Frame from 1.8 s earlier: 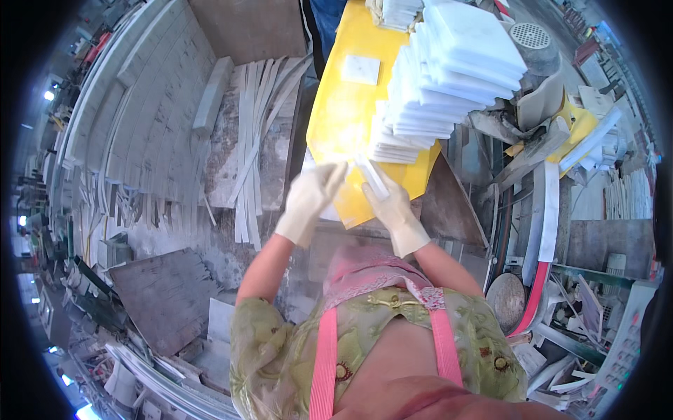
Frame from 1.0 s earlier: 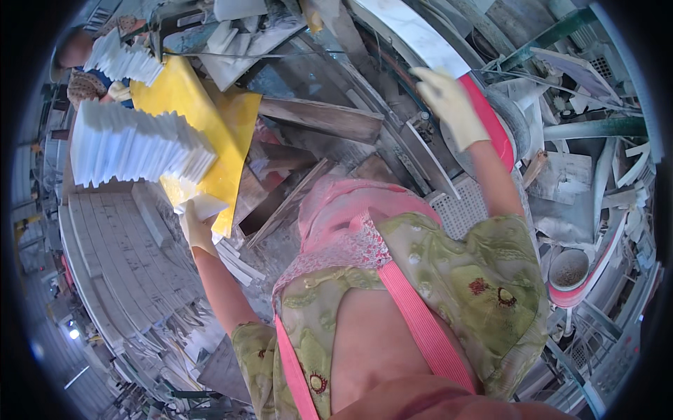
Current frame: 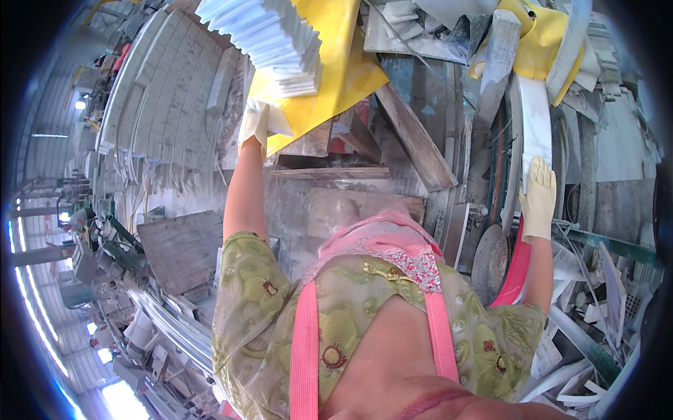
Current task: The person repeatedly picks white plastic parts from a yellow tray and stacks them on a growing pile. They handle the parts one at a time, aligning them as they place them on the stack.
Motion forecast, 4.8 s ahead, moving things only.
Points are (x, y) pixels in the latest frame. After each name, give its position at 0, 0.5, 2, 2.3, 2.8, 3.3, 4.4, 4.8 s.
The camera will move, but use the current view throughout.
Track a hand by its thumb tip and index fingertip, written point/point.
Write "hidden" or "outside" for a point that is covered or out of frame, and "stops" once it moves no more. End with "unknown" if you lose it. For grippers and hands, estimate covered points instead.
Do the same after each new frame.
white square marble tiles: (537, 168) (537, 130) (277, 118) hidden hidden hidden hidden hidden
white square marble tiles: hidden hidden hidden hidden hidden (518, 149) (539, 131) (537, 121)
left hand: (266, 105)/(265, 107) (266, 108)/(273, 110) (262, 100)/(272, 116) (276, 109)/(275, 118) (276, 109)/(275, 121) (279, 108)/(267, 106) (269, 111)/(259, 107) (268, 113)/(259, 109)
right hand: (526, 185)/(537, 155) (529, 145)/(538, 138) (278, 139)/(288, 108) (290, 146)/(302, 119) (269, 152)/(294, 125) (381, 147)/(387, 129) (530, 156)/(542, 142) (526, 145)/(534, 119)

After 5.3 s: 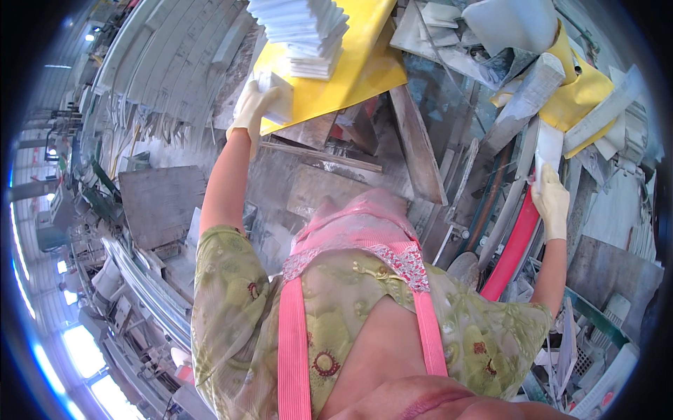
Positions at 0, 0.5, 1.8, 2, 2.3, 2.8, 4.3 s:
white square marble tiles: (548, 160) (484, 135) hidden hidden hidden hidden hidden
white square marble tiles: hidden hidden (548, 158) (547, 157) (546, 141) (544, 138) (535, 207)
left hand: (280, 89)/(261, 82) (280, 83)/(277, 89) (289, 84)/(277, 75) (282, 83)/(260, 77) (271, 89)/(249, 83) (272, 91)/(254, 85) (281, 77)/(270, 72)
right hand: (538, 185)/(547, 165) (499, 137)/(499, 130) (507, 156)/(514, 149) (542, 161)/(553, 164) (534, 124)/(556, 137) (533, 124)/(553, 136) (529, 219)/(544, 213)

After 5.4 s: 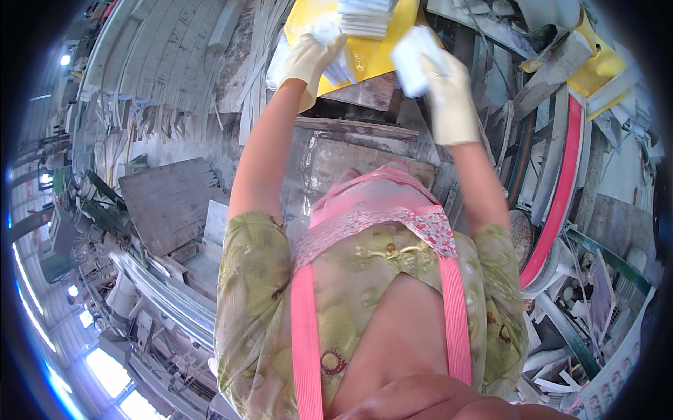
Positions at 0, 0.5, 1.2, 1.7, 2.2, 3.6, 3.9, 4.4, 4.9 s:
stack of white marble tiles: (334, 58) (328, 51) (314, 58) (304, 64) (317, 57) (326, 53) (334, 52) (333, 56) (337, 50)
white square marble tiles: (419, 60) (344, 49) hidden hidden hidden hidden hidden hidden hidden
white square marble tiles: hidden hidden (571, 99) (565, 99) (572, 114) (553, 184) (556, 187) (532, 121) (358, 42)
left hand: (347, 37)/(312, 42) (330, 43)/(327, 32) (325, 48)/(281, 41) (311, 54)/(268, 47) (324, 47)/(287, 38) (337, 41)/(303, 32) (345, 41)/(312, 32) (345, 52)/(312, 32) (350, 44)/(312, 39)
right hand: (426, 62)/(425, 57) (321, 56)/(346, 28) (566, 95)/(576, 105) (557, 91)/(576, 103) (575, 133)/(578, 132) (551, 186)/(564, 171) (548, 200)/(558, 181) (544, 123)/(536, 118) (353, 48)/(357, 41)

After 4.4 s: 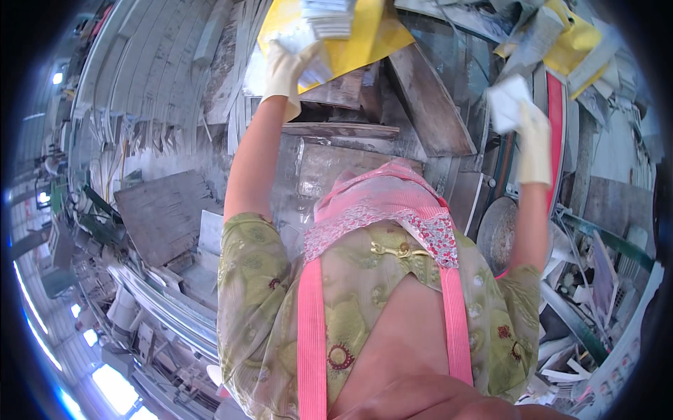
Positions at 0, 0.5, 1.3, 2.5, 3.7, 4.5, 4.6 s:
stack of white marble tiles: (305, 60) (300, 54) (304, 56) (292, 67) (298, 49) (149, 134) (147, 134)
white square marble tiles: (509, 104) (325, 44) hidden hidden hidden hidden hidden
left hand: (315, 55)/(284, 40) (318, 47)/(284, 46) (309, 72)/(273, 51) (257, 63)/(266, 67) (316, 65)/(290, 47) (169, 136)/(151, 131) (163, 140)/(146, 135)
right hand: (521, 104)/(514, 101) (320, 51)/(326, 44) (290, 113)/(304, 75) (328, 37)/(304, 37) (329, 33)/(319, 33) (205, 79)/(207, 79) (202, 80)/(204, 81)

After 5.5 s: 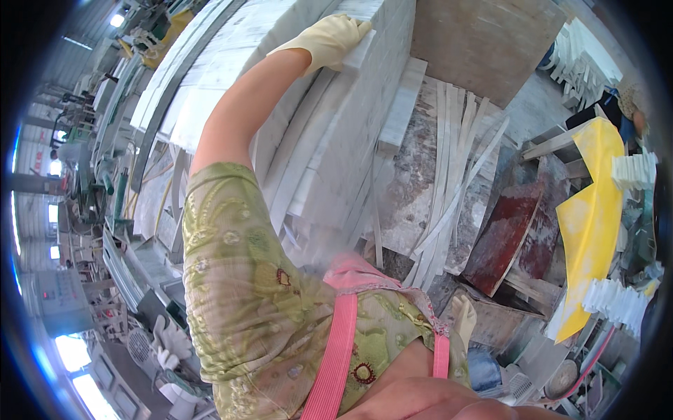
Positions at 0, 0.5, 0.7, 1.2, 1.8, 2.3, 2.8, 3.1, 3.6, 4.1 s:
stack of white marble tiles: (355, 48) (347, 46) (343, 45) (337, 51) stops
left hand: (332, 61)/(365, 23) (329, 58)/(363, 22) (328, 50)/(361, 13) (330, 59)/(351, 15) (332, 117)/(329, 94) (335, 121)/(331, 97) (338, 122)/(334, 99) stops
right hand: (467, 301)/(462, 296) (457, 288)/(453, 284) (457, 283)/(453, 279) (469, 281)/(465, 277) (427, 181)/(426, 171) (374, 64)/(385, 57) (329, 45)/(356, 18) (336, 54)/(349, 26) (328, 55)/(328, 27) (344, 48)/(350, 19)

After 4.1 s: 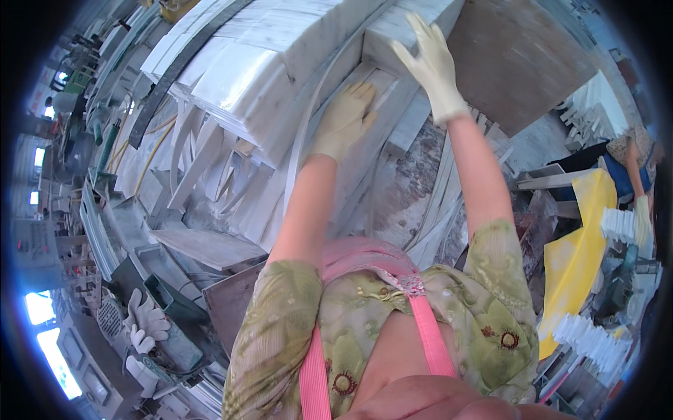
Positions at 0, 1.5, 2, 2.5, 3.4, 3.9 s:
long thin marble strip: (312, 105) (307, 111) (329, 95) (335, 90) (270, 128) (315, 116)
left hand: (371, 114)/(372, 93) (319, 166)/(311, 142) (326, 172)/(321, 150) (327, 173)/(320, 148) (241, 158)/(262, 137) (423, 224)/(417, 227)
right hand: (396, 46)/(410, 19) (448, 47)/(441, 31) (414, 14)/(410, 9) (416, 23)/(418, 12) (425, 359)/(419, 360) (427, 375)/(419, 374)

